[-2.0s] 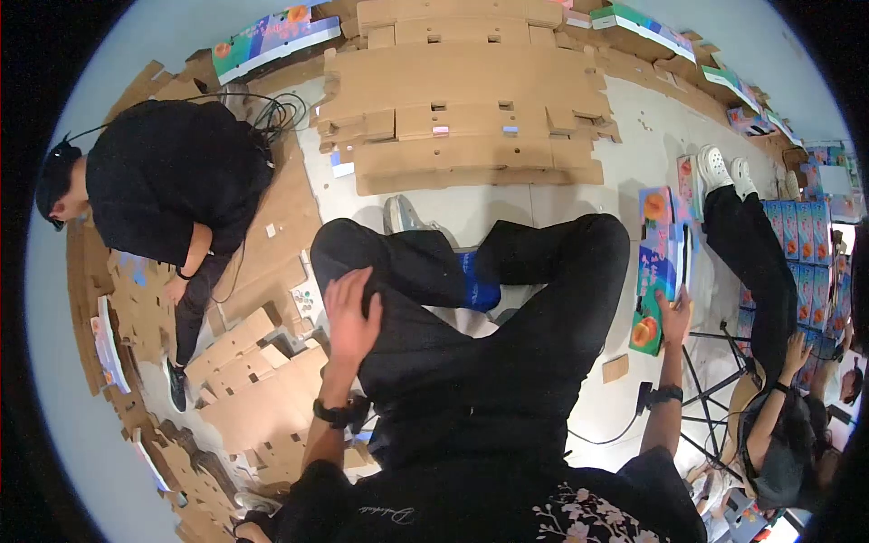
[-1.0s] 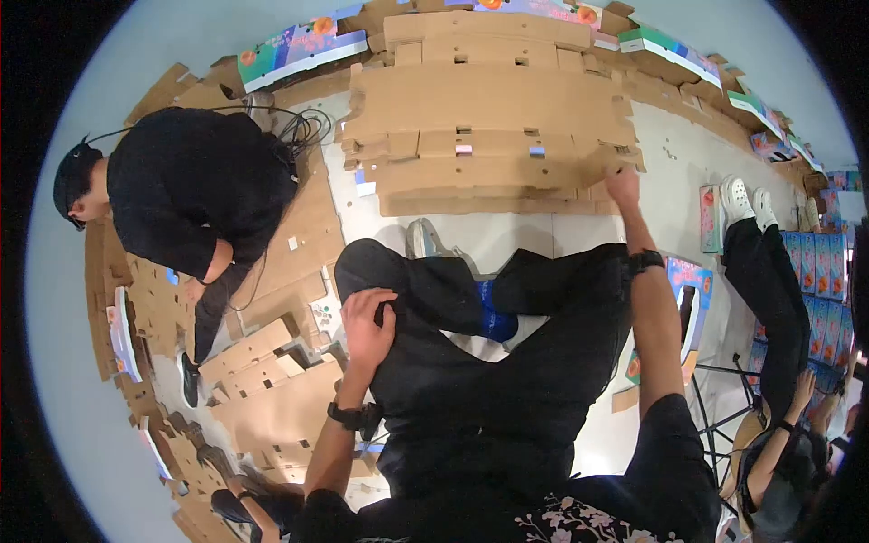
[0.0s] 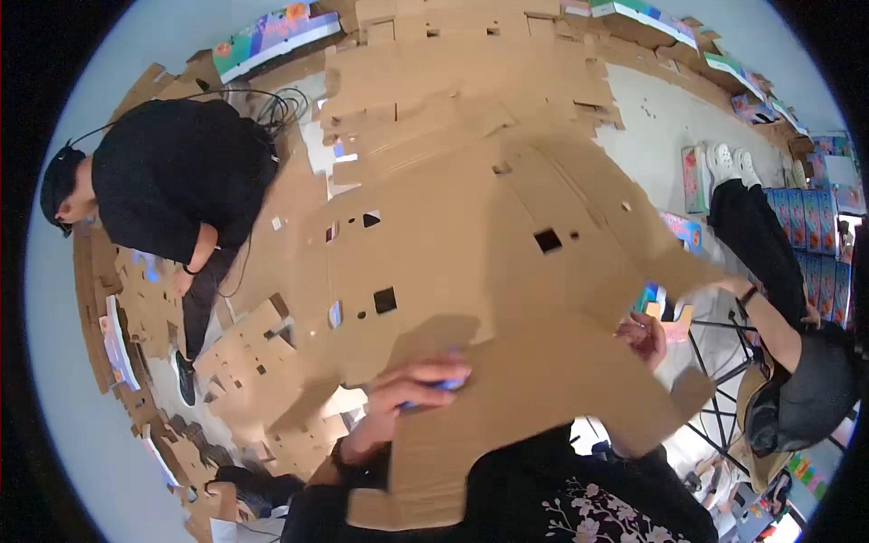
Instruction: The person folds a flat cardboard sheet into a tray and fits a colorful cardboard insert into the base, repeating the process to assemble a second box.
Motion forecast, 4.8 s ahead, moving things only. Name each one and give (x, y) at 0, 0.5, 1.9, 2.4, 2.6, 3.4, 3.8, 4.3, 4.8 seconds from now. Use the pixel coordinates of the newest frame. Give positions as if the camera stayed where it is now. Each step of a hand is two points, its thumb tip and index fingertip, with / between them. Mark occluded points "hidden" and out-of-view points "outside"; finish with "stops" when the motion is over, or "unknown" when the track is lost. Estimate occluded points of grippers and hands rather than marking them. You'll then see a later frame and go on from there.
foldable cardboard peach box: (468, 278) (468, 277) (478, 282) (474, 274) (476, 272) (478, 264) (478, 190) (490, 238) (467, 176)
left hand: (449, 413)/(450, 401) (428, 380)/(417, 336) (407, 377)/(443, 341) (431, 340)/(411, 297) (412, 301)/(388, 268) (408, 290)/(401, 261) (378, 273)/(297, 215) (369, 277)/(342, 226) (297, 136)/(324, 111)
right hand: (625, 338)/(638, 325) (610, 385)/(621, 368) (570, 377)/(536, 338) (581, 289)/(582, 256) (558, 276)/(556, 251) (536, 277)/(536, 253) (584, 327)/(594, 245) (653, 333)/(624, 269) (587, 275)/(638, 181)

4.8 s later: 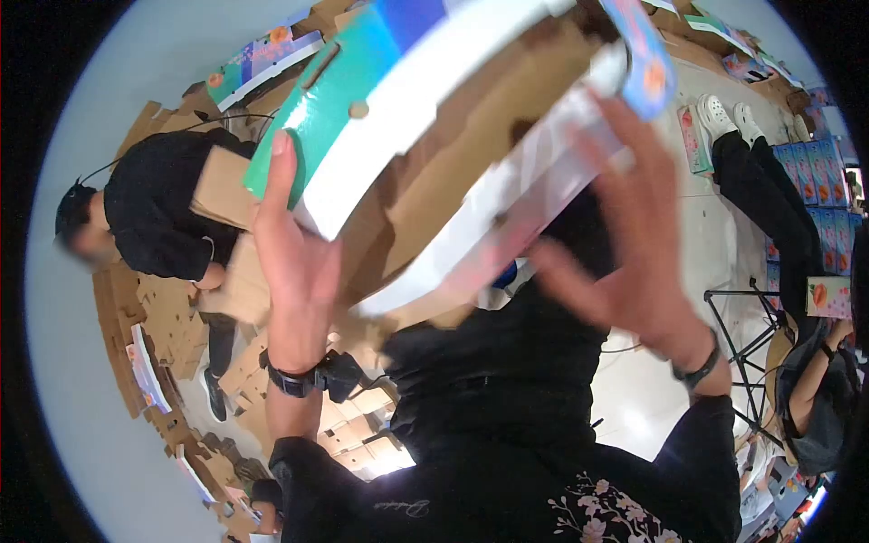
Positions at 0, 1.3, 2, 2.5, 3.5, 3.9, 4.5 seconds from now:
foldable cardboard peach box: (448, 163) (490, 269) (483, 234) (478, 233) (475, 215) (473, 204) (469, 205)
left hand: (274, 146)/(298, 122) (415, 338)/(385, 301) (437, 295)/(425, 254) (414, 232)/(394, 212) (415, 262)/(404, 237) (415, 301)/(401, 262) (389, 298)/(375, 264)
right hand: (558, 233)/(578, 123) (583, 314)/(600, 258) (546, 276)/(552, 241) (549, 212)/(565, 179) (553, 233)/(558, 204) (569, 260)/(580, 221) (567, 263)/(575, 223)

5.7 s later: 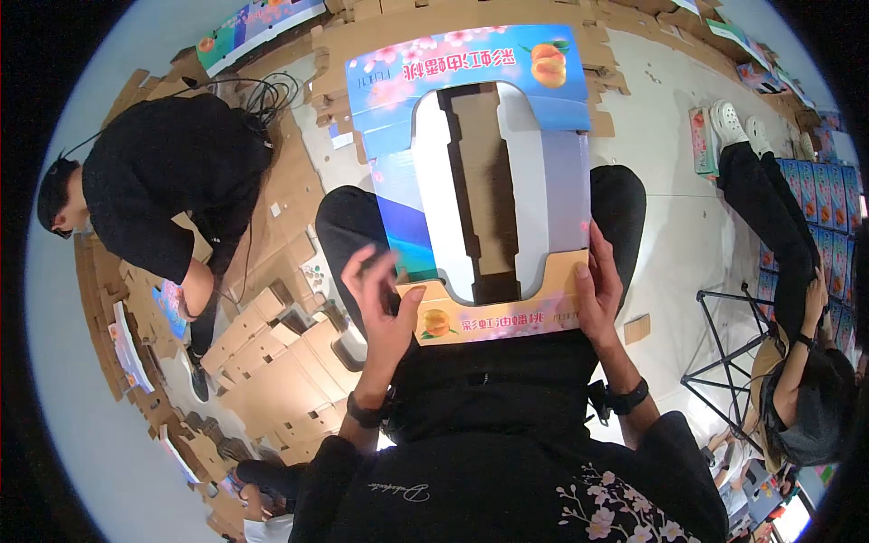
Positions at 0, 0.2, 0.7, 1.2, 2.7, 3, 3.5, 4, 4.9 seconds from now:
foldable cardboard peach box: (481, 190) (485, 187) (623, 111) (679, 246) (856, 302) stops
foldable cardboard peach box: hidden hidden (452, 57) (452, 57) (496, 81) (451, 170) (482, 288) (474, 269) (475, 263)
left hand: (417, 286)/(388, 251) (420, 270)/(402, 231) (607, 331)/(593, 224) (373, 255)/(373, 239) (475, 268)/(488, 233) (554, 272)/(582, 225) (466, 402)/(462, 370) (425, 370)/(404, 331) (420, 348)/(365, 274)
right hand: (582, 265)/(590, 224) (583, 265)/(593, 223) (620, 251)/(701, 189) (661, 269)/(691, 257) (663, 253)/(636, 241) (393, 454)/(392, 425) (624, 331)/(650, 308) (624, 343)/(616, 335) (568, 324)/(602, 250)

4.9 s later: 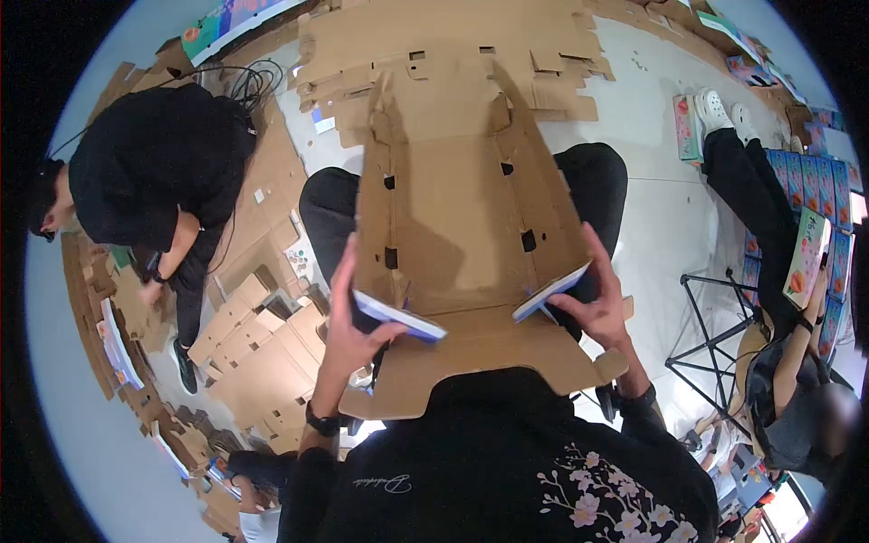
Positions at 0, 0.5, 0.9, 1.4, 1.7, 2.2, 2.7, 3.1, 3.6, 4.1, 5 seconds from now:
foldable cardboard peach box: (455, 238) (466, 226) (463, 218) (463, 214) (463, 208) (468, 182) (483, 193) (455, 123) (475, 182) (477, 232) (460, 195)
left hand: (403, 326)/(348, 253) (405, 337)/(435, 298) (407, 291)/(392, 248) (384, 230)/(385, 205) (388, 226)/(390, 204) (396, 253)/(374, 210) (329, 211)/(295, 159) (244, 115)/(286, 95) (349, 141)/(384, 118) (386, 303)/(357, 272) (393, 262)/(388, 224)
right hand: (549, 300)/(582, 228) (559, 324)/(529, 287) (546, 270)/(550, 224) (549, 224)/(540, 204) (536, 218)/(527, 204) (538, 231)/(546, 185) (643, 293)/(627, 210) (570, 220)/(647, 116) (563, 157)/(528, 109) (584, 273)/(601, 225) (560, 252)/(558, 194)

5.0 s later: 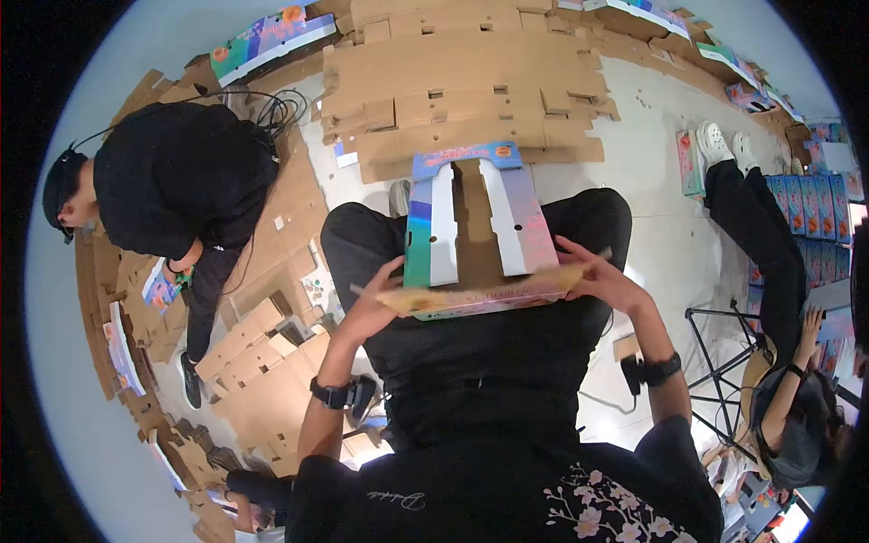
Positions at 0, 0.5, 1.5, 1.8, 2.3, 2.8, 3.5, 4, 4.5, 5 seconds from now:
foldable cardboard peach box: (475, 233) (477, 230) (480, 220) (484, 192) (485, 189) (524, 173) (662, 264) (668, 261) stops
foldable cardboard peach box: hidden hidden hidden hidden hidden hidden (466, 87) (466, 87) (466, 77) (480, 173)
left hand: (410, 294)/(406, 259) (409, 224)/(404, 216) (428, 246)/(421, 225) (413, 290)/(377, 241) (402, 319)/(355, 268) (482, 316)/(427, 243) (388, 269)/(389, 249) (381, 257)/(381, 246) (384, 251)/(387, 242) (586, 236)/(587, 182)
right hand: (567, 288)/(565, 234) (542, 215)/(541, 196) (550, 224)/(547, 203) (598, 266)/(592, 236) (613, 293)/(610, 266) (599, 262)/(649, 223) (644, 285)/(670, 273) (581, 128)/(590, 133) (606, 99)/(602, 117) (409, 400)/(403, 365)

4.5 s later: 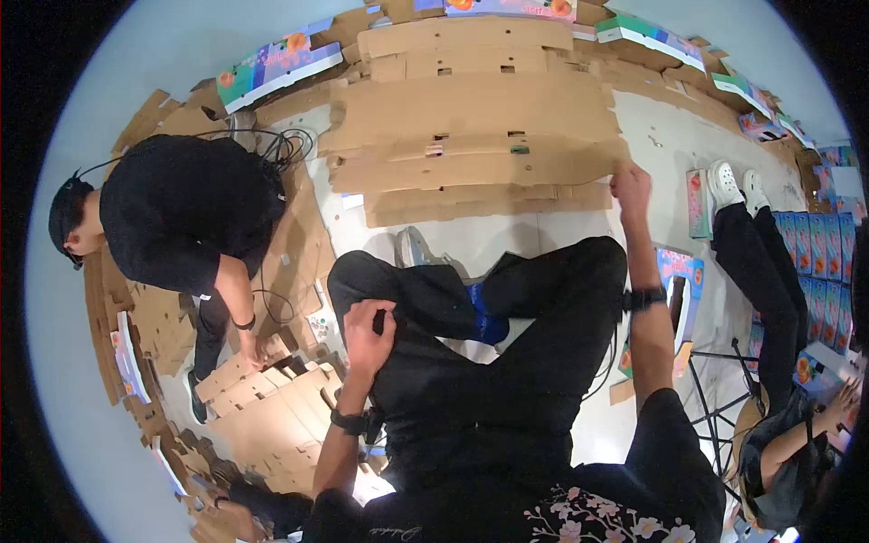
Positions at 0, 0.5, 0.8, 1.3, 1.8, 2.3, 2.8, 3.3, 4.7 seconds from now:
foldable cardboard peach box: (472, 133) (480, 262) (475, 291) (468, 323) (465, 341) (463, 321) (473, 313) (473, 307) (459, 296)
left hand: (387, 315)/(390, 307) (575, 348)/(580, 310) (483, 415)/(486, 381) (422, 421)/(418, 406) (391, 432)/(384, 407) (351, 386)/(335, 330) (413, 407)/(436, 386) (395, 351)/(377, 313) (361, 307)/(266, 232)
right hand: (618, 157)/(613, 174) (404, 483)/(400, 453) (557, 406)/(562, 386) (649, 423)/(652, 404) (599, 376)/(605, 339) (561, 376)/(596, 319) (553, 403)/(519, 377) (535, 330)/(567, 299) (601, 416)/(601, 357)

